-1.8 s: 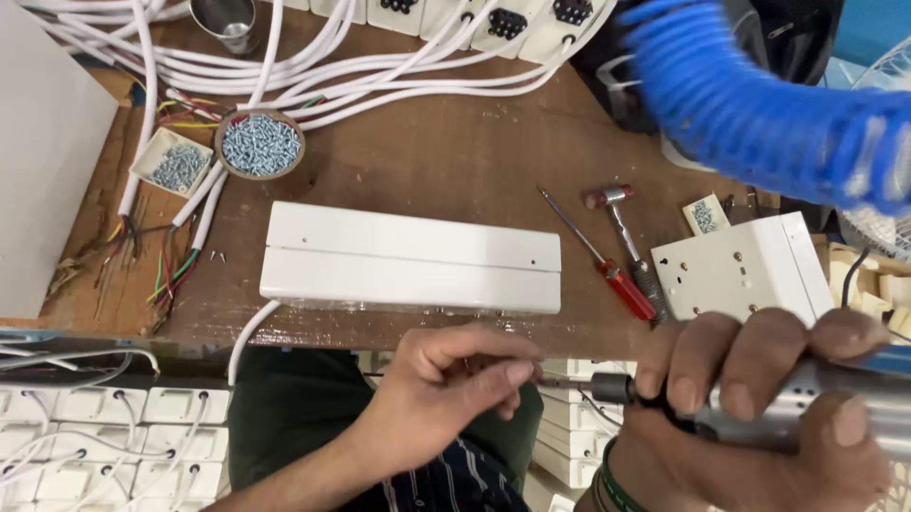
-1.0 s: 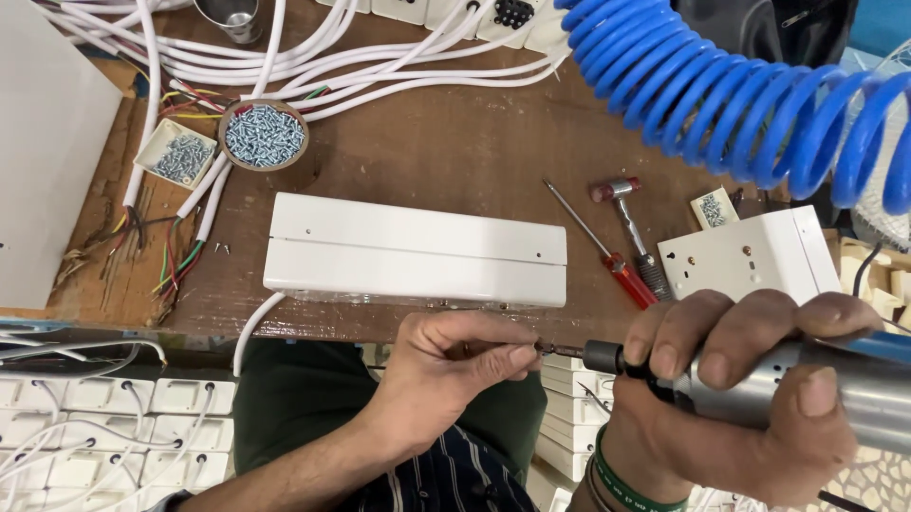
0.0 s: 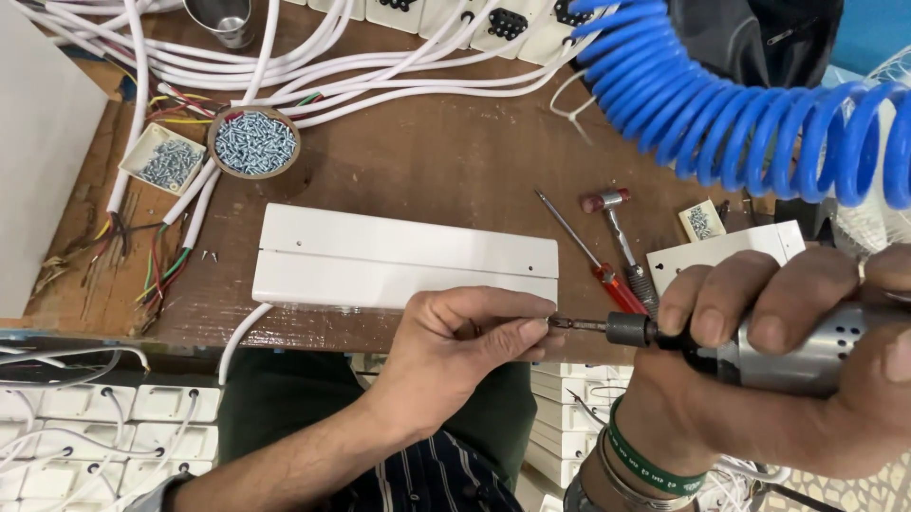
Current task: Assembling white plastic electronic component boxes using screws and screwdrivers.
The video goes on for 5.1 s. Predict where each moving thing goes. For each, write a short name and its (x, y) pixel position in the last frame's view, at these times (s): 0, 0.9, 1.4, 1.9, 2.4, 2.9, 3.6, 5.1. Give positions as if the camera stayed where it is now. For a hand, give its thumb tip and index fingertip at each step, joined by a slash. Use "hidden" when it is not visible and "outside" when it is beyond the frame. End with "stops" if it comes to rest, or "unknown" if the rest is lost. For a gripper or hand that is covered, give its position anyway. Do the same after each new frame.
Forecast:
silver pneumatic screwdriver with blue coiled hose: (783, 348) (775, 331) (776, 335) (773, 333) (752, 294) (712, 180) (704, 182) (703, 173)
small silver screw: (552, 321) (554, 313) (550, 314) (546, 315) (543, 291) (530, 256) hidden hidden
left hand: (529, 331)/(546, 312) (533, 321)/(548, 303) (551, 335)/(551, 306) (537, 331)/(537, 238) (538, 305)/(535, 206) (515, 280)/(521, 184) (525, 267)/(513, 183) (510, 263)/(519, 183)
right hand: (877, 334)/(842, 290) (872, 325)/(836, 284) (850, 329)/(812, 302) (773, 341)/(818, 288) (810, 262)/(816, 197) (638, 169)/(647, 133) (575, 191)/(609, 157) (575, 195)/(594, 174)

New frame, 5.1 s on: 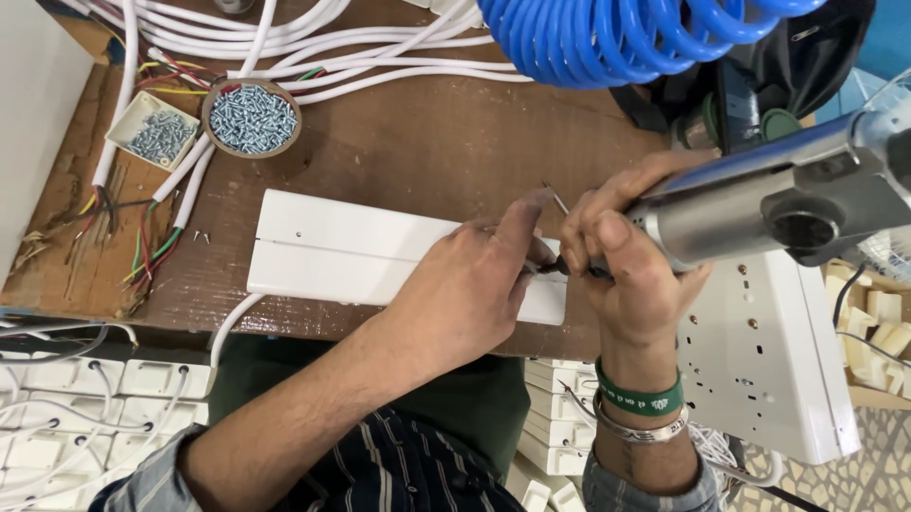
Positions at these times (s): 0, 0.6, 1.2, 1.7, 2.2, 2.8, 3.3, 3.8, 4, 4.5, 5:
silver pneumatic screwdriver with blue coiled hose: (747, 206) (704, 290) (701, 370) (579, 372) (431, 381) (281, 439) (373, 163) (348, 133) (336, 127) (356, 106) (334, 131)
small silver screw: hidden hidden hidden hidden (262, 388) (252, 392) (252, 254) (252, 235) (249, 234) (253, 240) (252, 241)
left hand: (524, 276)/(540, 194) (302, 171)/(289, 116) (252, 117)/(239, 111) (238, 338)/(239, 305) (250, 405)/(251, 368) (247, 404)/(218, 339) (278, 263)/(175, 172) (272, 241)/(167, 159) stops
right hand: (605, 218)/(625, 194) (710, 246)/(711, 218) (773, 361)/(746, 347) (616, 323)/(589, 283) (440, 368)/(465, 270) (214, 426)/(249, 412) (301, 139)/(339, 59) (293, 118)/(321, 12) (286, 120)/(310, 26) (285, 113)/(317, 28) (260, 129)/(294, 56)

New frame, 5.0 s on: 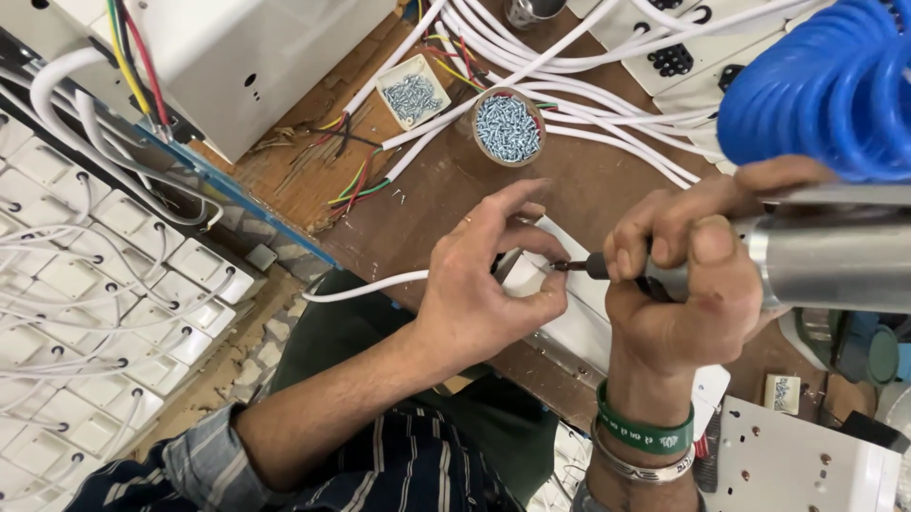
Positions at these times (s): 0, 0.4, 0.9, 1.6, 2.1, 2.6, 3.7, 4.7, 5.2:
white box enclosure with power cord: (595, 316) (595, 316) (595, 316) (595, 316) (595, 316) (595, 316) (619, 334) (519, 400) (613, 392)
silver pneumatic screwdriver with blue coiled hose: (780, 262) (767, 250) (765, 256) (764, 253) (759, 253) (748, 251) (863, 420) (682, 414) (682, 414)
small silver screw: (549, 266) (546, 265) (547, 263) (548, 262) (546, 263) (545, 261) (567, 279) stops
left hand: (558, 276)/(535, 179) (555, 277)/(533, 176) (554, 274)/(533, 178) (554, 272)/(532, 178) (554, 274)/(535, 178) (555, 271)/(533, 177) (569, 302)/(562, 224) (462, 335)/(411, 310) (544, 403)/(549, 280)
right hand: (712, 227)/(751, 183) (702, 224)/(732, 197) (708, 225)/(738, 198) (700, 227)/(741, 168) (703, 226)/(728, 194) (680, 220)/(712, 198) (835, 428)/(842, 427) (631, 444)/(585, 425) (609, 470)/(646, 415)

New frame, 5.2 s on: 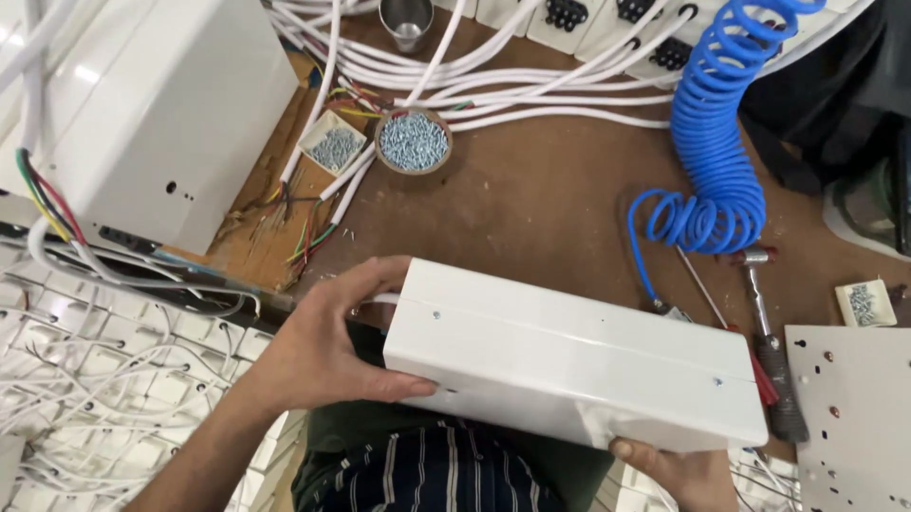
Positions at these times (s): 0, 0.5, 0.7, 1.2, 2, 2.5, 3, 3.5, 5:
white box enclosure with power cord: (569, 358) (530, 327) (523, 335) (574, 308) (589, 234) (624, 225) stops
red-handled screwdriver: (737, 341) (737, 341) (737, 341) (737, 341) (737, 341) (737, 341) (737, 341) (737, 341) (684, 350)
small square white plastic cover: hidden hidden hidden hidden hidden hidden hidden outside (555, 409)
left hand: (426, 391)/(424, 270) (399, 288)/(412, 279) (402, 311)/(411, 287) (425, 298)/(459, 337) (529, 315)/(562, 397) (479, 376)/(466, 373) (462, 388)/(458, 353) outside/(724, 446) (600, 435)/(639, 406)
right hand: (618, 443)/(657, 371) (627, 295)/(597, 306) (631, 285)/(602, 287) (687, 260)/(680, 232) (570, 175)/(637, 88) outside outside outside (679, 394)/(692, 354)

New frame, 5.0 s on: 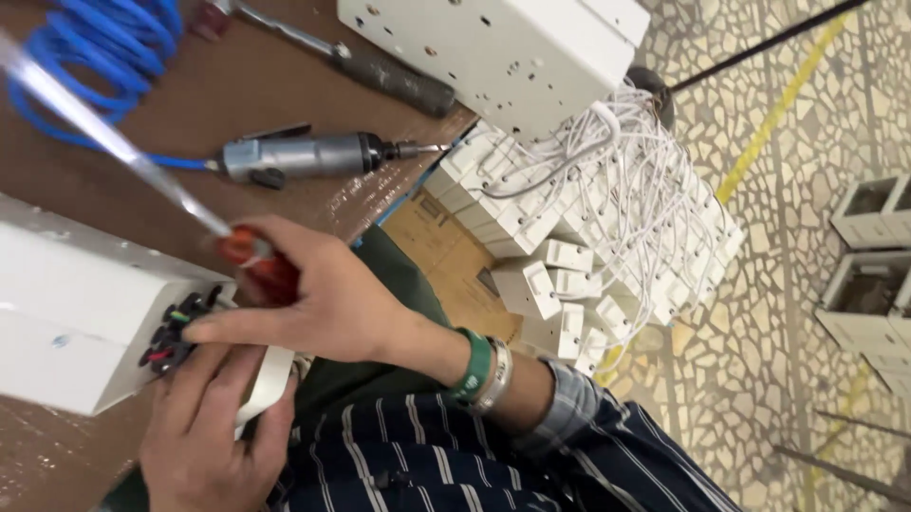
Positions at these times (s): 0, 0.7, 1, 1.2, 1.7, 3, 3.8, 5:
red-handled screwdriver: (228, 239) (316, 291) (244, 360) (253, 353) (245, 363) (133, 378) stops
small square white plastic cover: (268, 381) (116, 392) (64, 405) stops
left hand: (281, 384)/(254, 340) (7, 464)/(53, 418) outside outside outside outside outside outside
right hand: (214, 327)/(222, 244) (312, 349)/(306, 315) (266, 395)/(249, 355) (272, 386)/(253, 344) (265, 395)/(246, 354) (188, 417)/(128, 372) (186, 415)/(124, 368) (182, 412)/(128, 364)

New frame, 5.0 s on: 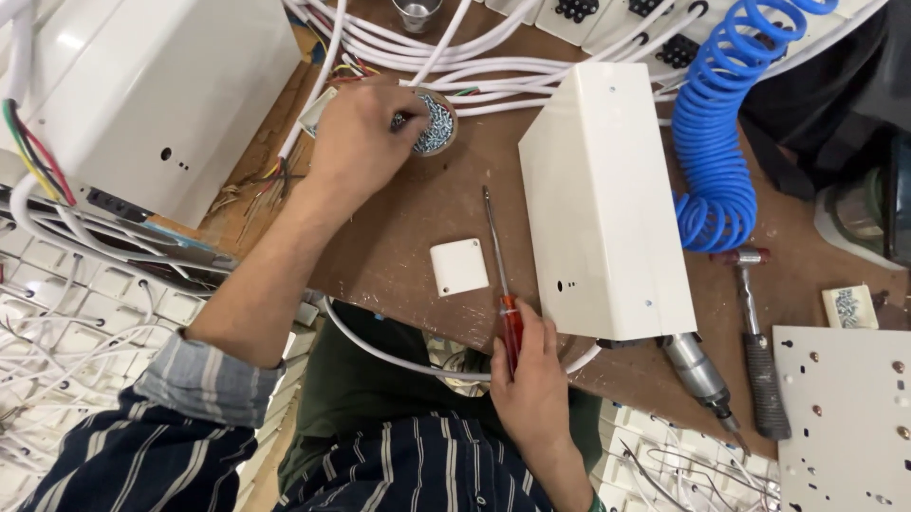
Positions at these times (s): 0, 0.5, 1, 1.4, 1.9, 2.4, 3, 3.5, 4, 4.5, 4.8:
red-handled screwdriver: (507, 299) (506, 302) (504, 299) (518, 322) (550, 350) (632, 415) outside (681, 509) (685, 487) (683, 480) (678, 481)
small square white plastic cover: (458, 266) (461, 268) (462, 265) (476, 295) (498, 368) (579, 408) (607, 370) (616, 346) (625, 327) stops
left hand: (426, 125)/(416, 118) (443, 282)/(445, 275) (446, 291)/(441, 256) (462, 331)/(469, 270) (494, 392)/(507, 351) (587, 394)/(596, 399) (628, 382)/(621, 367) (656, 365)/(633, 343) (668, 343)/(637, 327) (665, 336)/(636, 322) (654, 333)/(634, 329)
right hand: (499, 345)/(524, 301) (497, 347)/(522, 301) (499, 345)/(523, 301) (504, 357)/(530, 320) (518, 388)/(541, 360) (625, 458)/(651, 423) outside outside outside/(702, 500) outside/(699, 491) outside/(684, 497)

